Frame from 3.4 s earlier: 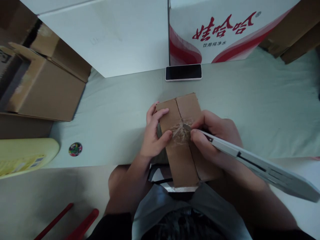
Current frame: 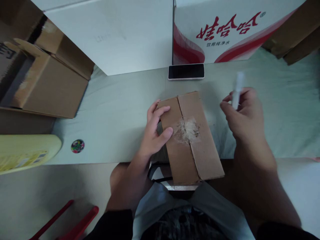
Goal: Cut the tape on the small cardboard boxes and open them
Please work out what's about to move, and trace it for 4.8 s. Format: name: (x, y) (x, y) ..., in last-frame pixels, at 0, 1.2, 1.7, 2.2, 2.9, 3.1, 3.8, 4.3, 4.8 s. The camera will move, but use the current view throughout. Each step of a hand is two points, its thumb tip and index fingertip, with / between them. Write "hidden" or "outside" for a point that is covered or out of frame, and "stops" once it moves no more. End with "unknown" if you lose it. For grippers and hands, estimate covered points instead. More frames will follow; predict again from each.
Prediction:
small taped cardboard box: (190, 139) (190, 138) (191, 138) (191, 138) (191, 138) (191, 139) (192, 141) (193, 141) (196, 144)
white utility knife: (237, 93) (240, 85) (264, 128) (256, 139) (253, 147) (253, 148) (253, 156) (247, 163) (254, 159)
left hand: (173, 132)/(168, 109) (172, 131)/(168, 109) (173, 130)/(169, 108) (173, 131)/(170, 109) (173, 132)/(169, 109) (174, 133)/(171, 110) (175, 133)/(172, 110) (176, 132)/(173, 111) (181, 134)/(176, 115)
right hand: (221, 105)/(227, 99) (227, 101)/(232, 93) (240, 105)/(226, 116) (204, 128)/(200, 132) (200, 130)/(199, 133) (201, 131)/(200, 134) (199, 134)/(201, 137) (197, 134)/(198, 135) (203, 137)/(204, 142)

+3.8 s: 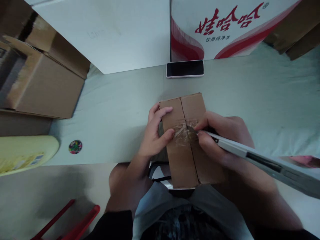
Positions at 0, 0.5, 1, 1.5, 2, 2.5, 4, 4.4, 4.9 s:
small taped cardboard box: (190, 141) (192, 141) (195, 144) (196, 136) (195, 133) (195, 133) (194, 130) stops
white utility knife: (255, 157) (248, 164) (255, 161) (262, 165) (257, 162) (255, 165) (257, 155) (255, 163) (257, 156)
left hand: (174, 133)/(170, 109) (174, 132)/(172, 110) (179, 135)/(175, 114) (181, 130)/(170, 110) stops
right hand: (198, 134)/(200, 137) (196, 135)/(197, 136) (202, 137)/(203, 143) (211, 140)/(207, 135) (205, 135)/(204, 132) (206, 136)/(207, 134) (206, 130)/(210, 132) (205, 133)/(209, 137) (209, 134)/(214, 139)

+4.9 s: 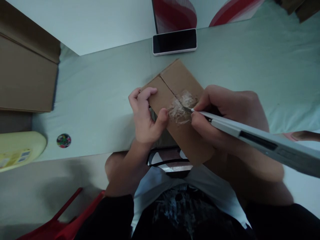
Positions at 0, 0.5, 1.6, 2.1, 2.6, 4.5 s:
small taped cardboard box: (182, 112) (182, 112) (185, 116) (187, 118) (185, 120) (166, 112)
white utility knife: (247, 135) (245, 142) (265, 139) (225, 92) (213, 78) (204, 75)
left hand: (168, 114)/(155, 91) (168, 117)/(154, 92) (164, 114)/(155, 92) (160, 116)/(150, 92) (157, 119)/(147, 94) (139, 118)/(129, 114)
right hand: (196, 115)/(201, 121) (192, 121)/(198, 125) (214, 132)/(227, 139) unknown

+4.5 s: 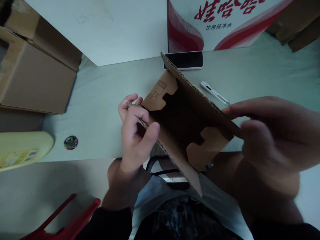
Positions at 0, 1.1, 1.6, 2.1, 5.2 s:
small taped cardboard box: (182, 123) (149, 104) (159, 95) (159, 95) (145, 94)
right hand: (243, 115)/(224, 117) (193, 130)/(182, 123) (194, 114)/(201, 100) (201, 103)/(212, 106) (201, 112)/(193, 96)

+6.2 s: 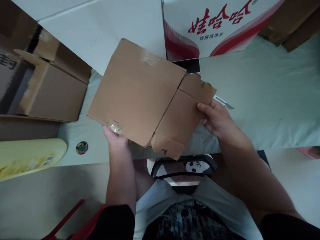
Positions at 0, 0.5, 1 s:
small taped cardboard box: (149, 99) (153, 86) (222, 30)
left hand: (101, 110)/(115, 104) (108, 106)/(109, 105) (119, 104)/(123, 107)
right hand: (194, 104)/(194, 99) (194, 109)/(196, 112) (226, 99)/(228, 104)

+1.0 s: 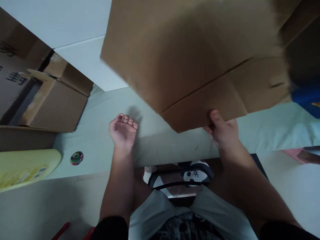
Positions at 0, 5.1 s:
small taped cardboard box: (198, 60) (248, 53)
left hand: (118, 115)/(121, 117) (160, 129)/(155, 136)
right hand: (207, 110)/(211, 113) (241, 63)/(248, 52)

